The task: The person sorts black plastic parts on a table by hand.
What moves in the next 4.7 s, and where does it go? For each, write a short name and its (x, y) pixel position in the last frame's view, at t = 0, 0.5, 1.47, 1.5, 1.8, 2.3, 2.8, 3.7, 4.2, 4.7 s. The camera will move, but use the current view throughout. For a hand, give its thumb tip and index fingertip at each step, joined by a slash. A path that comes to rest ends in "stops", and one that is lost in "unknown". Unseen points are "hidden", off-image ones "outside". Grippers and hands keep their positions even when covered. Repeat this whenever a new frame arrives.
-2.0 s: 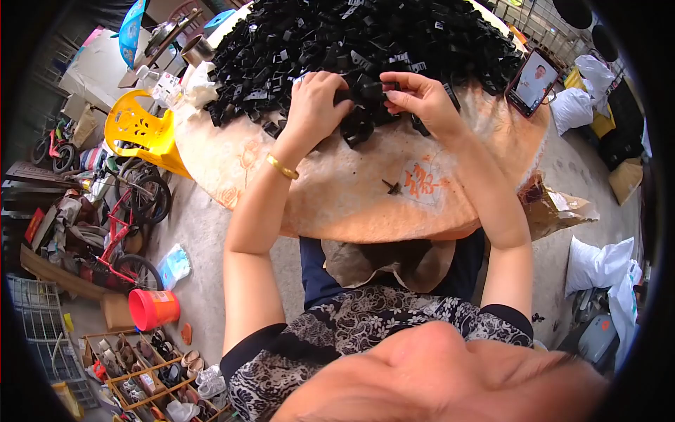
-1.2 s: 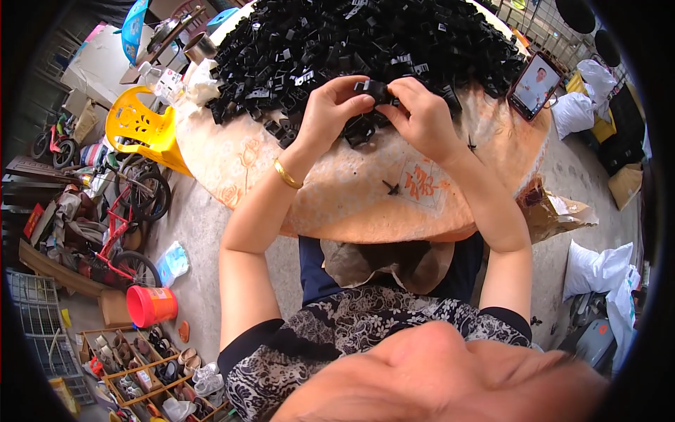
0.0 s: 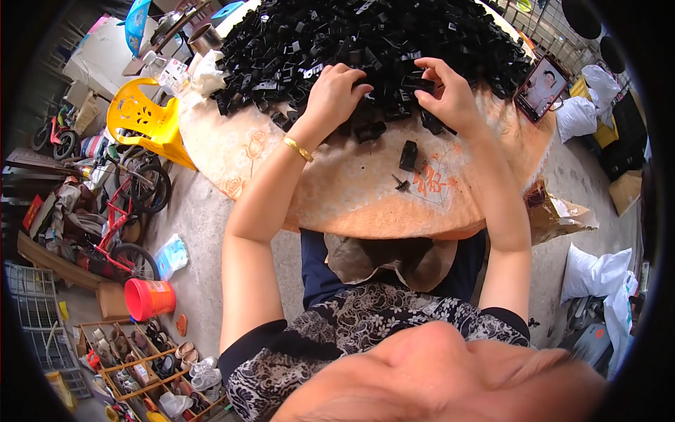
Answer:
black plastic part: hidden (429, 104) (404, 88) (404, 86) (393, 82) (387, 85) (413, 175) stops
black plastic part: hidden hidden hidden hidden hidden hidden hidden (361, 75) (383, 86) (378, 90)
left hand: (367, 87)/(362, 73) (354, 78)/(352, 67) (359, 89)/(360, 69) (363, 82)/(365, 62) (378, 91)/(378, 75) (388, 94)/(384, 77) (408, 157)/(407, 137) (356, 73)/(360, 70) (374, 90)/(377, 78) (382, 93)/(381, 76)
right hand: (419, 93)/(418, 64) (429, 112)/(419, 87) (397, 99)/(395, 79) (398, 94)/(397, 76) (394, 98)/(392, 79) (387, 102)/(388, 73) (400, 120)/(400, 108) (373, 116)/(381, 100) (400, 83)/(391, 76) (391, 92)/(388, 85)

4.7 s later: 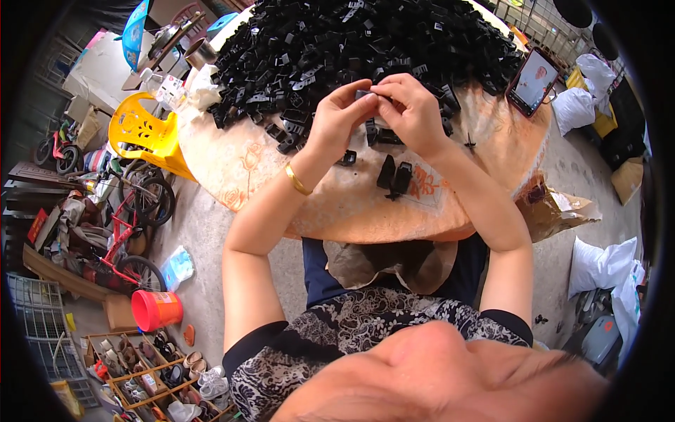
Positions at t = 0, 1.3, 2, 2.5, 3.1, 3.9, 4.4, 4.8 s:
black plastic part: (366, 96) (422, 200) stops
black plastic part: hidden (376, 105) (377, 90) (374, 95) (397, 161) (406, 166) stops
black plastic part: hidden hidden hidden hidden hidden (364, 109) (370, 108) (379, 109)
left hand: (372, 99)/(370, 82) (315, 98)/(315, 90) (373, 100)/(374, 86) (381, 110)/(379, 90) (403, 171)/(409, 139) (357, 96)/(365, 95) (378, 121)/(370, 101) (381, 124)/(379, 110)
right hand: (380, 97)/(377, 90) (389, 95)/(383, 95) (387, 93)/(384, 98) (393, 97)/(393, 93) (383, 128)/(364, 110) (385, 110)/(377, 96) (392, 112)/(378, 94) (389, 120)/(377, 102)

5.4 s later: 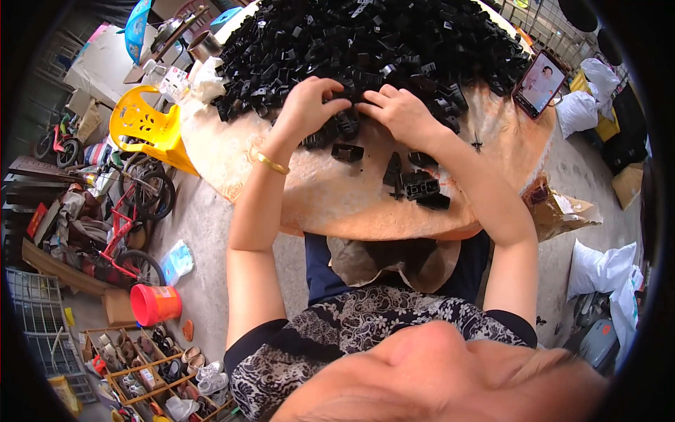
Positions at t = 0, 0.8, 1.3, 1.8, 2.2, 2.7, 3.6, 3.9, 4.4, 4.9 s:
black plastic part: hidden (396, 108) (388, 80) (384, 95) (383, 96) (383, 99) (405, 177) stops
left hand: (346, 103)/(338, 92) (361, 109)/(361, 94) (388, 103)/(388, 82) (379, 105)/(379, 86) (379, 106)/(376, 85) (382, 103)/(383, 78) (356, 139)/(353, 120) (379, 113)/(383, 103) (382, 109)/(380, 92) (371, 91)/(375, 80)
right hand: (381, 115)/(363, 105) (403, 111)/(388, 89) (406, 77)/(393, 69) (396, 94)/(391, 91) (398, 98)/(392, 88) (392, 108)/(381, 84) (400, 110)/(401, 100) (400, 103)/(403, 92) (395, 103)/(393, 90) (392, 109)/(397, 101)

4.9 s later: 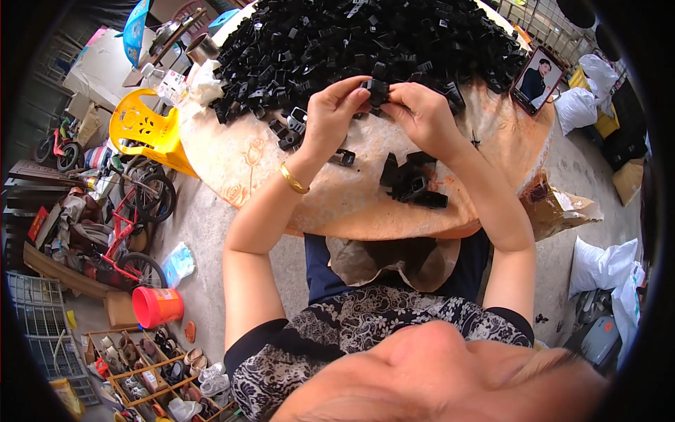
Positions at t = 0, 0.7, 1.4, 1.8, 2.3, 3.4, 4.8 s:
black plastic part: (377, 91) (378, 91) (379, 99) (395, 123) (446, 182) stops
left hand: (366, 91)/(370, 79) (377, 101)/(375, 79) (376, 104)/(371, 77) (395, 129)/(400, 101) (388, 121)/(385, 110) (312, 125)/(313, 109) (374, 95)/(380, 86)
right hand: (387, 108)/(392, 100) (385, 103)/(389, 83) (377, 109)/(384, 86) (411, 100)/(408, 87) (432, 88)/(436, 83) (395, 102)/(383, 90) (410, 95)/(396, 76)

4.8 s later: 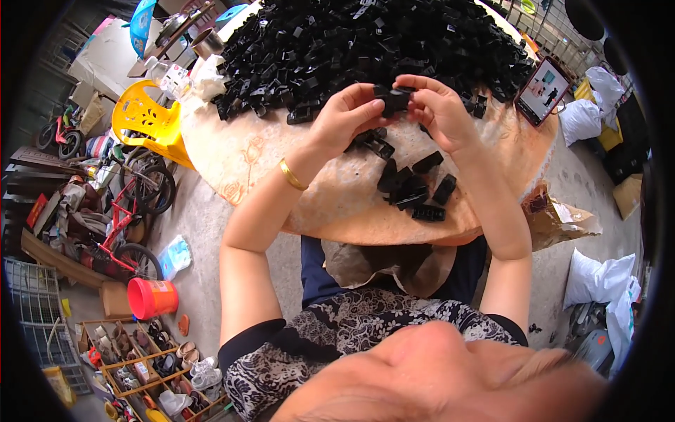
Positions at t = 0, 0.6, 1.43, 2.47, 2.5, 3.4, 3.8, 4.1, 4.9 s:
black plastic part: (392, 99) (386, 96) (374, 173) (357, 194) stops
black plastic part: hidden hidden (383, 139) (394, 107) (394, 107) (387, 99) (395, 183) (402, 187) (402, 187)
black plastic part: hidden hidden hidden hidden hidden hidden hidden (412, 91) (380, 91)
left hand: (377, 98)/(383, 90) (381, 106)/(380, 85) (375, 184)/(381, 162) (376, 95)/(381, 97) (377, 94)/(382, 97) (383, 104)/(383, 82) (391, 169)/(396, 148) (330, 112)/(329, 104) (348, 82)/(359, 88)
right hand: (413, 100)/(399, 80) (389, 108)/(388, 86) (384, 148)/(378, 136) (401, 115)/(392, 86) (399, 115)/(391, 84) (384, 107)/(394, 66) (392, 154)/(384, 140) (417, 100)/(402, 73) (392, 103)/(388, 75)

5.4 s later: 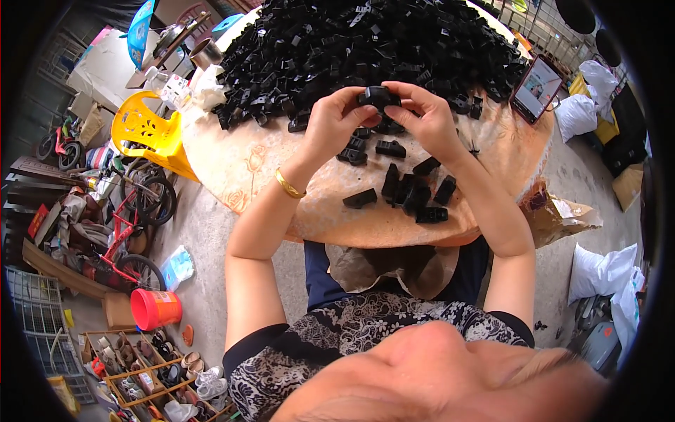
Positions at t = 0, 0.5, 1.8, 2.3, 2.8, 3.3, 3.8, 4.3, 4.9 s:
black plastic part: (378, 98) (371, 108) (432, 166) stops
black plastic part: hidden hidden (385, 117) (383, 118) (383, 109) (374, 105) (405, 184) (387, 208) (387, 208)
left hand: (369, 108)/(372, 94) (377, 113)/(375, 93) (362, 134)/(359, 127) (370, 104)/(370, 105) (373, 117)/(382, 100) (379, 108)/(377, 82) (410, 187)/(425, 163) (349, 113)/(345, 103) (382, 115)/(379, 97)
right hand: (390, 108)/(386, 84) (387, 117)/(381, 95) (402, 112)/(393, 103) (399, 111)/(389, 101) (401, 110)/(390, 99) (388, 111)/(379, 94) (382, 130)/(379, 120) (392, 107)/(393, 84) (399, 96)/(385, 81)

